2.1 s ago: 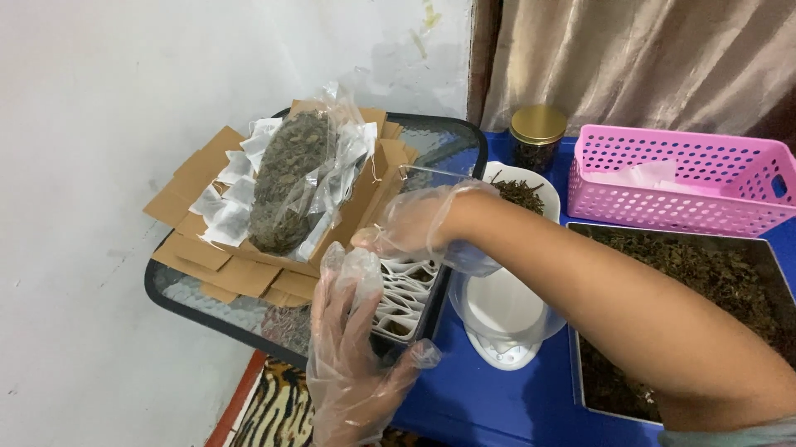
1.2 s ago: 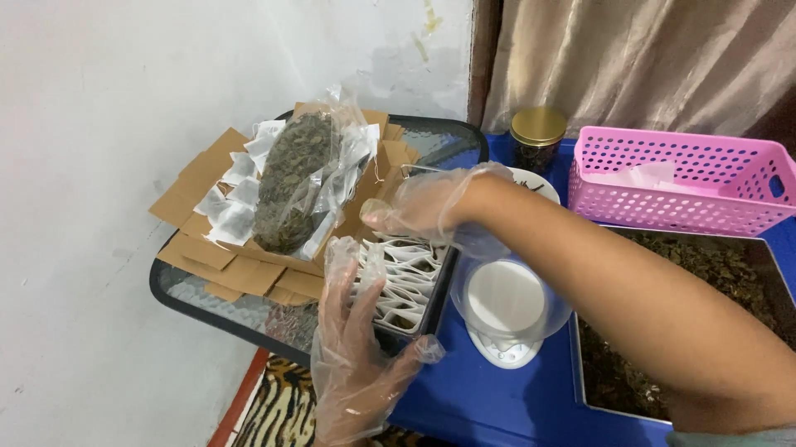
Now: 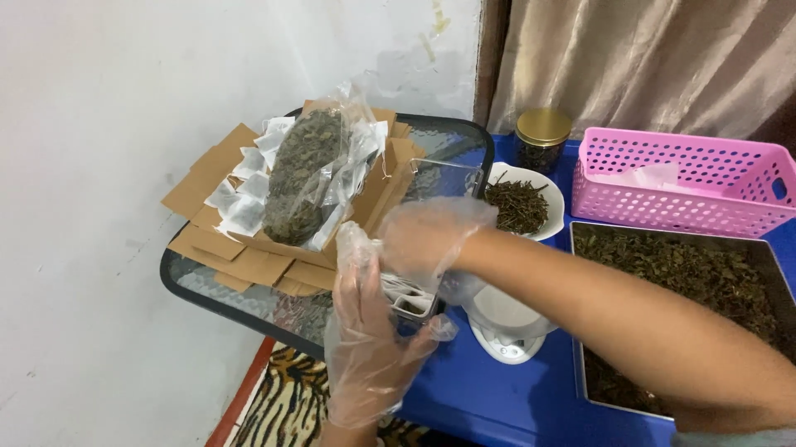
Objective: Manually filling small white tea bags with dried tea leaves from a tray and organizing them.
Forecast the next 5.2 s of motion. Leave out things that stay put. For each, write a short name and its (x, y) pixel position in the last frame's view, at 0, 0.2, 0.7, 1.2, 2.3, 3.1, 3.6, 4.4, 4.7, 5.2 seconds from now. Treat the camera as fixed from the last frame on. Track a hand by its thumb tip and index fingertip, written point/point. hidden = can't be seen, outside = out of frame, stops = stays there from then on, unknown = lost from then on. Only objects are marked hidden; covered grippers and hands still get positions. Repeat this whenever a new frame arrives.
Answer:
small white tea bag: hidden hidden hidden hidden hidden hidden hidden hidden (667, 169) (698, 150)
left hand: (443, 321)/(371, 253) (442, 323)/(366, 250) (443, 323)/(373, 255) (441, 325)/(373, 258) (707, 435)/(693, 377) (603, 409)/(656, 351) (720, 444)/(725, 391) (690, 389)/(721, 363) (689, 389)/(721, 368) (670, 412)/(710, 387)
right hand: (403, 243)/(423, 268) (395, 236)/(421, 244) (356, 214)/(413, 239) (407, 205)/(398, 218) (736, 402)/(732, 359) (697, 395)/(698, 338) (770, 399)/(743, 358) (652, 173)/(649, 170) (708, 172)/(673, 165) (725, 139)/(716, 136)

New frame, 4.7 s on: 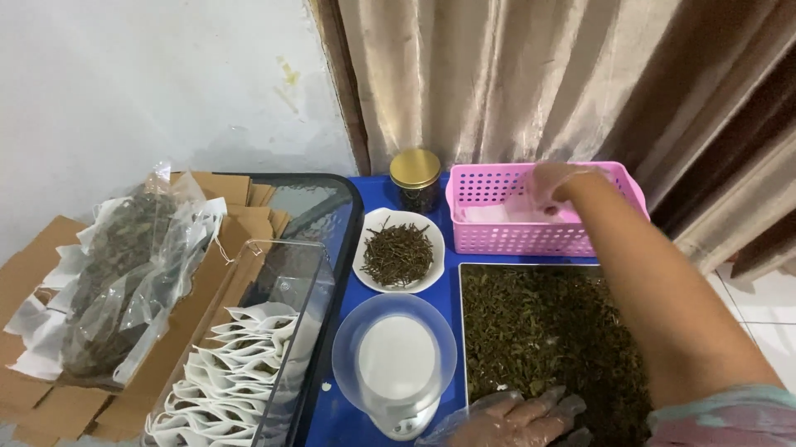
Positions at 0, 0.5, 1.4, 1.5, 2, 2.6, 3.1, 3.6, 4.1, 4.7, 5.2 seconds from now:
small white tea bag: (522, 206) (533, 196) (575, 166) (576, 166) (581, 178) (560, 186) (609, 169) (562, 348) (573, 349) (580, 363) (563, 352)
left hand: outside/(586, 426) outside/(585, 442) outside outside outside outside outside/(603, 434) (544, 364)/(533, 340) (546, 352)/(538, 349) (575, 391)/(571, 359) (554, 370)/(555, 360)
right hand: (554, 208)/(528, 200) (551, 184)/(544, 181) (586, 194)/(601, 151) (588, 190)/(588, 155) (588, 172)/(587, 165) (571, 188)/(602, 162) (607, 185)/(617, 196) (591, 374)/(599, 384) (593, 371)/(589, 343) (577, 371)/(576, 377) (571, 384)/(568, 380)

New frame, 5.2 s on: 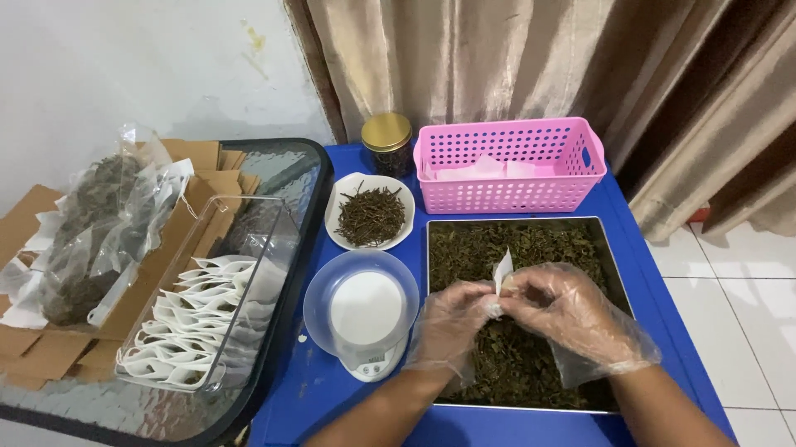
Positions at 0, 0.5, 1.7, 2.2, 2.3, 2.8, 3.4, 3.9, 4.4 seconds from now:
small white tea bag: (500, 282) (502, 280) (487, 281) (487, 287) (486, 285) (481, 281) (482, 301) (492, 304) (499, 324)
left hand: (495, 301)/(497, 293) (502, 302)/(498, 291) (486, 294)/(484, 308) (490, 297)/(485, 303) (487, 297)/(483, 305) (489, 295)/(488, 305) (483, 312)/(490, 323) (494, 326)/(489, 326) (505, 337)/(516, 317)
right hand: (501, 305)/(499, 303) (505, 301)/(501, 299) (493, 309)/(495, 291) (503, 297)/(502, 289) (506, 295)/(506, 289) (508, 301)/(493, 287) (498, 326)/(479, 311) (502, 307)/(497, 275) (514, 337)/(489, 339)

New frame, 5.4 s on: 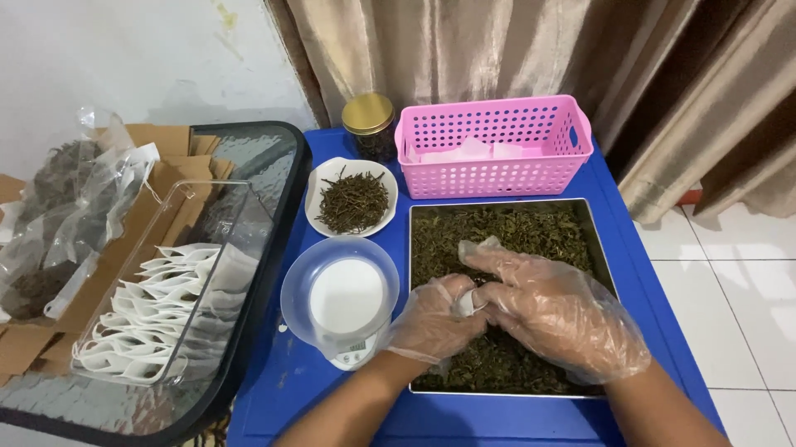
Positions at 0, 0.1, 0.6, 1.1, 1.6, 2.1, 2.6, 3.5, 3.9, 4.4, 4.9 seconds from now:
small white tea bag: (468, 303) (466, 302) (471, 302) (477, 314) (469, 301) (449, 280) (444, 278) (443, 276) (464, 293) stops
left hand: (482, 316)/(473, 314) (492, 313)/(480, 309) (489, 312)/(492, 301) (494, 323)/(493, 316) (484, 312)/(465, 311) (474, 292)/(466, 285) (472, 284)/(462, 283) (465, 280)/(460, 277) (480, 299)/(474, 292) (487, 303)/(474, 300) (486, 305)/(479, 294)
right hand: (491, 306)/(490, 301) (488, 302)/(469, 296) (478, 299)/(462, 256) (481, 315)/(453, 264) (496, 303)/(473, 300) (490, 375)/(468, 335) (521, 293)/(500, 275) (496, 298)/(491, 311) (495, 293)/(491, 277) (493, 295)/(479, 271) (491, 292)/(484, 274)

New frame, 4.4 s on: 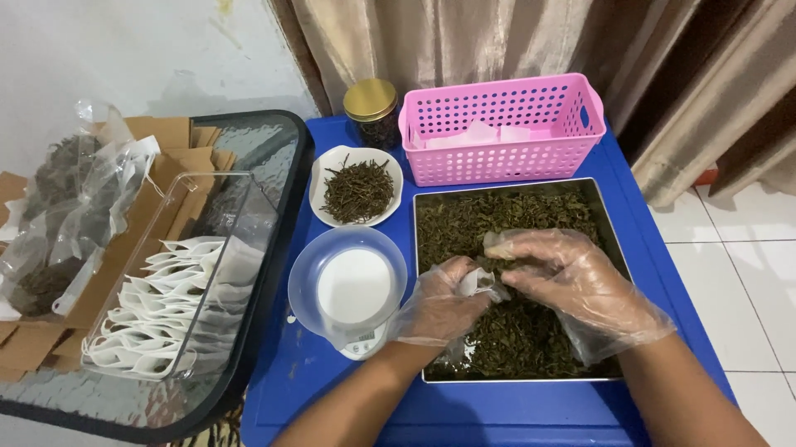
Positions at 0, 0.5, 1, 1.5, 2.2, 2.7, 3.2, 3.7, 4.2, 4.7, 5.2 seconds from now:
small white tea bag: (476, 283) (478, 283) (477, 286) (475, 285) (477, 287) (480, 288) (472, 286) (490, 268) (488, 271) (491, 267) (480, 279)
left hand: (498, 290)/(484, 287) (496, 292)/(489, 281) (499, 293)/(490, 282) (501, 295)/(487, 287) (503, 288)/(493, 285) (506, 298)/(498, 290) (503, 291)/(496, 281) (490, 275)/(482, 260) (481, 272)/(473, 268) (482, 269)/(472, 266) (508, 283)/(490, 257)
right hand: (504, 282)/(489, 258) (502, 279)/(495, 261) (493, 282)/(488, 266) (498, 276)/(491, 255) (491, 280)/(484, 264) (491, 273)/(486, 262) (488, 294)/(476, 291) (509, 269)/(498, 266) (509, 262)/(491, 254) (523, 256)/(511, 246) (501, 270)/(497, 259)

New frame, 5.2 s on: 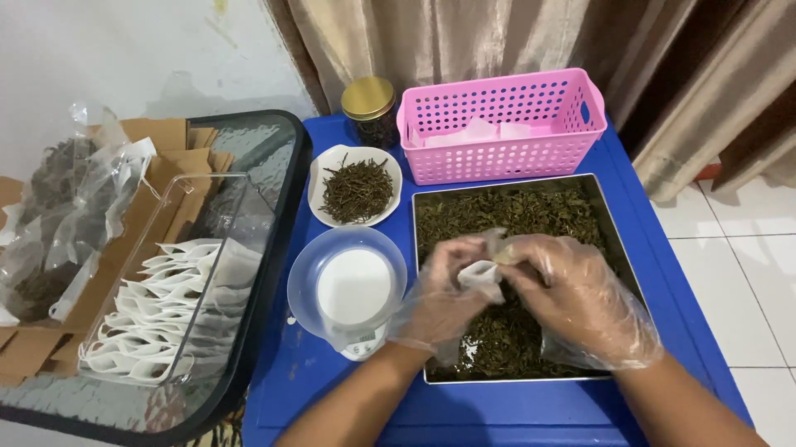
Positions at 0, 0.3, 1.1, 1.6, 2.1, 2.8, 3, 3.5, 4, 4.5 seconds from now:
small white tea bag: (480, 278) (463, 266) (451, 264) (485, 288) (482, 289) (482, 290) (482, 289) (473, 277) (459, 267) (476, 278)
left hand: (508, 283)/(490, 256) (506, 286)/(488, 258) (478, 269)/(479, 266) (491, 301)/(487, 302) (495, 299)/(490, 299) (495, 300)/(501, 291) (501, 300)/(506, 286) (492, 294)/(492, 286) (492, 281)/(482, 268) (488, 295)/(488, 283)
right hand: (501, 270)/(497, 258) (508, 262)/(512, 252) (528, 240)/(521, 240) (512, 285)/(501, 264) (505, 286)/(485, 274) (502, 284)/(495, 265) (499, 284)/(486, 264) (526, 262)/(509, 236) (521, 280)/(521, 291) (513, 250)/(512, 236)

